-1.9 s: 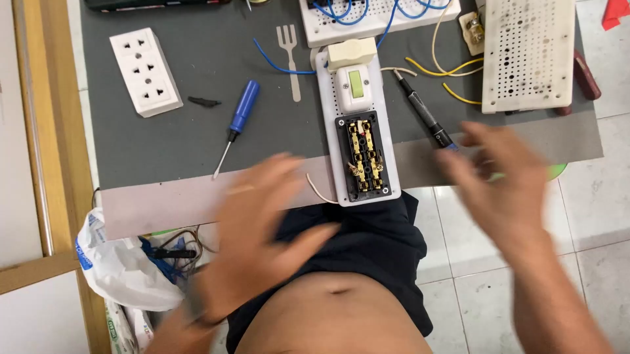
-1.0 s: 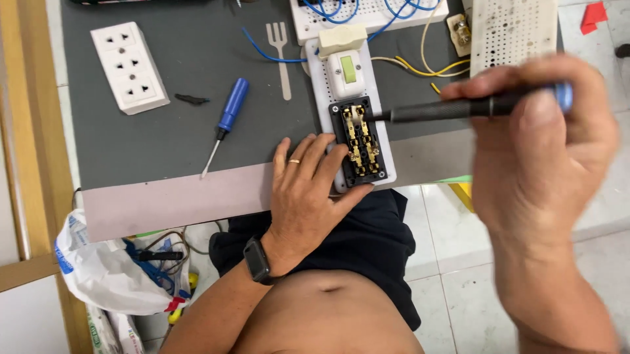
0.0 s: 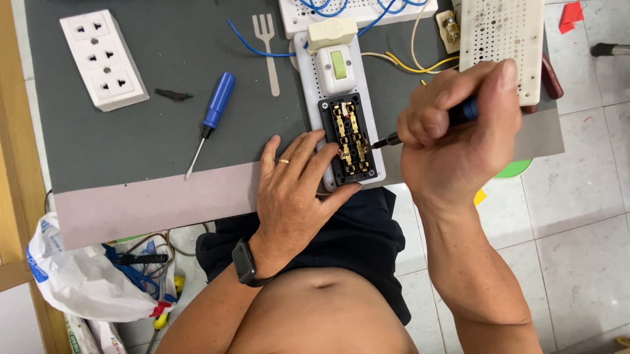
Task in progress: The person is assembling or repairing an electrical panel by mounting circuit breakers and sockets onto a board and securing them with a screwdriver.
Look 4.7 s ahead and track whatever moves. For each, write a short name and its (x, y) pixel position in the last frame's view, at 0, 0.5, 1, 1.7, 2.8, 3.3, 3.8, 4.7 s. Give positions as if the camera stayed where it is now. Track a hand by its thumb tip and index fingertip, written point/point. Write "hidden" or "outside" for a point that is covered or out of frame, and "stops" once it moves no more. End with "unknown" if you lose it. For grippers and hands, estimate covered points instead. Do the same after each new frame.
black screwdriver with blue cap: (433, 124) (417, 125) (404, 126) (396, 137) (388, 148) (379, 148) (388, 150) (406, 154)
white mounting board with switch and open socket: (340, 107) (336, 109) (337, 108) (337, 107) (340, 107) (329, 110) (353, 117) (355, 115)
left hand: (353, 185)/(335, 149) (351, 184)/(331, 149) (351, 184)/(327, 142) (353, 186)/(350, 146) (363, 191)/(360, 145) (357, 195)/(348, 148) unknown
right hand: (509, 72)/(457, 107) (381, 105)/(364, 147) (450, 58)/(425, 35) (404, 128)/(391, 89) (407, 150)/(371, 124) (405, 142)/(381, 126) (408, 151)/(395, 132) (421, 160)/(378, 131)

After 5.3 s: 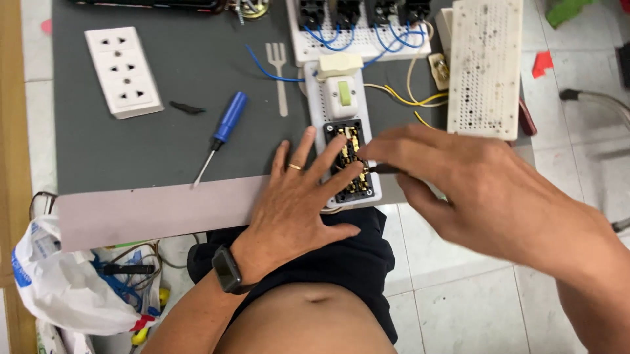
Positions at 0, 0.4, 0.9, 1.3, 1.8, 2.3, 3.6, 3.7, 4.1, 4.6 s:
black screwdriver with blue cap: (390, 168) (388, 171) hidden hidden hidden hidden hidden hidden (421, 173) (402, 159)
left hand: (351, 232)/(360, 166) (354, 230)/(361, 166) (346, 219)/(362, 166) (342, 219)/(356, 167) (343, 215)/(351, 162) (339, 213)/(349, 164) (345, 214)/(347, 162) (346, 216)/(347, 162) (341, 219)/(355, 170) (349, 219)/(350, 165)
right hand: (407, 175)/(377, 148) (399, 175)/(382, 156) (406, 174)/(374, 154) (406, 181)/(369, 154) (388, 167)/(375, 146) (403, 165)/(360, 151) (391, 192)/(371, 164) (387, 191)/(386, 174) (413, 173)/(400, 142) (393, 162)/(381, 130)

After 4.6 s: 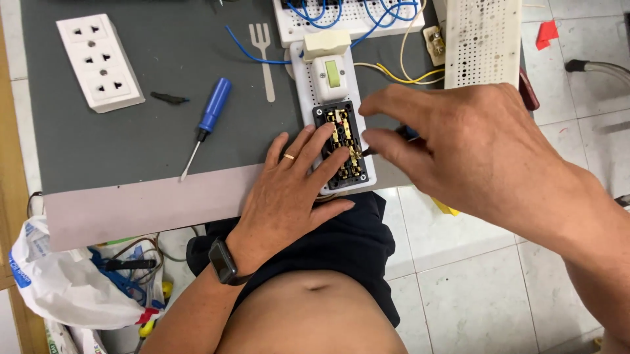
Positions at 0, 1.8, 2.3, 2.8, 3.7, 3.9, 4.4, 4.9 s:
black screwdriver with blue cap: (394, 140) hidden hidden (464, 170) (387, 159) hidden hidden hidden
white mounting board with switch and open socket: (334, 114) (326, 119) (326, 115) (326, 115) (334, 121) (342, 112) (356, 107) (353, 99)
left hand: (346, 204)/(344, 149) (356, 155)/(333, 161) (137, 30)/(130, 36) (253, 169)/(239, 139) (337, 202)/(327, 148) (345, 198)/(338, 146) (348, 193)/(352, 158) (355, 193)/(351, 147)

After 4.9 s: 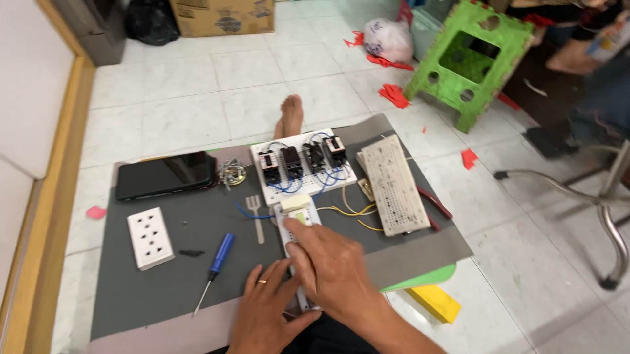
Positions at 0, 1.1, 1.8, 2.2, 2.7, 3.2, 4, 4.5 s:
white mounting board with switch and open socket: (300, 236) (305, 237) (300, 234) (294, 239) (296, 246) stops
left hand: (316, 313)/(304, 272) (318, 307)/(305, 266) (312, 308)/(300, 269) (307, 309)/(293, 266) (307, 312)/(291, 271) (305, 311)/(295, 272) (294, 288)/(295, 279) (291, 288)/(291, 282)
right hand: (295, 248)/(288, 228) (301, 275)/(275, 264) (297, 279)/(262, 264) (288, 264)/(275, 255) (294, 262)/(263, 257) (294, 264)/(277, 259) (284, 263)/(274, 257) (294, 267)/(272, 254)

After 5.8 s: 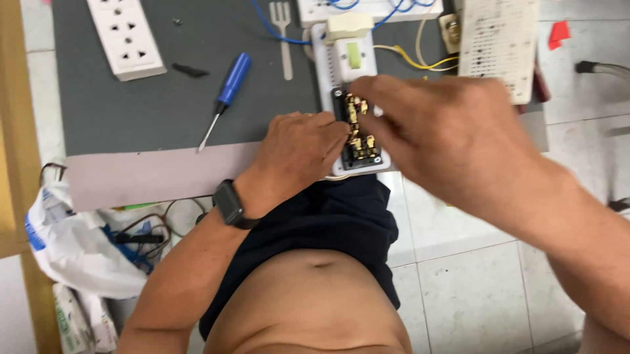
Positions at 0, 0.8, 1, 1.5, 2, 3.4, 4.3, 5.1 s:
black screwdriver with blue cap: hidden hidden hidden (372, 124) (373, 122) (468, 91) (366, 70) (360, 65)
left hand: (341, 134)/(333, 142) (334, 131)/(347, 116) (344, 148)/(354, 124) (351, 142)/(355, 131) (349, 138)/(343, 138) (144, 10)/outside (348, 178)/(345, 140) (354, 178)/(355, 131)
right hand: (378, 117)/(358, 85) (381, 124)/(338, 101) (370, 117)/(342, 87) (385, 122)/(356, 74) (387, 121)/(349, 75) (530, 70)/(508, 79) (410, 14)/(379, 13) (386, 7)/outside

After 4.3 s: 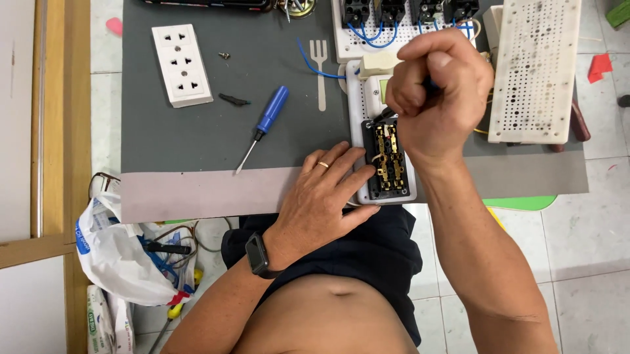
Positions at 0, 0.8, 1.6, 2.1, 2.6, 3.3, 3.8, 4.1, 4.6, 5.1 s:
white mounting board with switch and open socket: (380, 128) (377, 125) (374, 129) (389, 134) (381, 142) (391, 142) (375, 143) (376, 138) (389, 137) (385, 137)
left hand: (371, 205)/(370, 168) (377, 205)/(380, 161) (387, 200)/(391, 178) (388, 205)/(399, 180) (396, 208)/(398, 185) (387, 210)/(398, 184) (384, 204)/(390, 187) (386, 204)/(394, 183) (381, 206)/(394, 180) (382, 206)/(394, 179)
right hand: (441, 60)/(412, 58) (418, 54)/(398, 27) (427, 48)/(400, 27) (394, 49)/(372, 74) (378, 57)/(355, 66) (418, 40)/(386, 62) (425, 22)/(385, 28) (424, 28)/(394, 17) (394, 67)/(394, 38) (393, 77)/(380, 46)

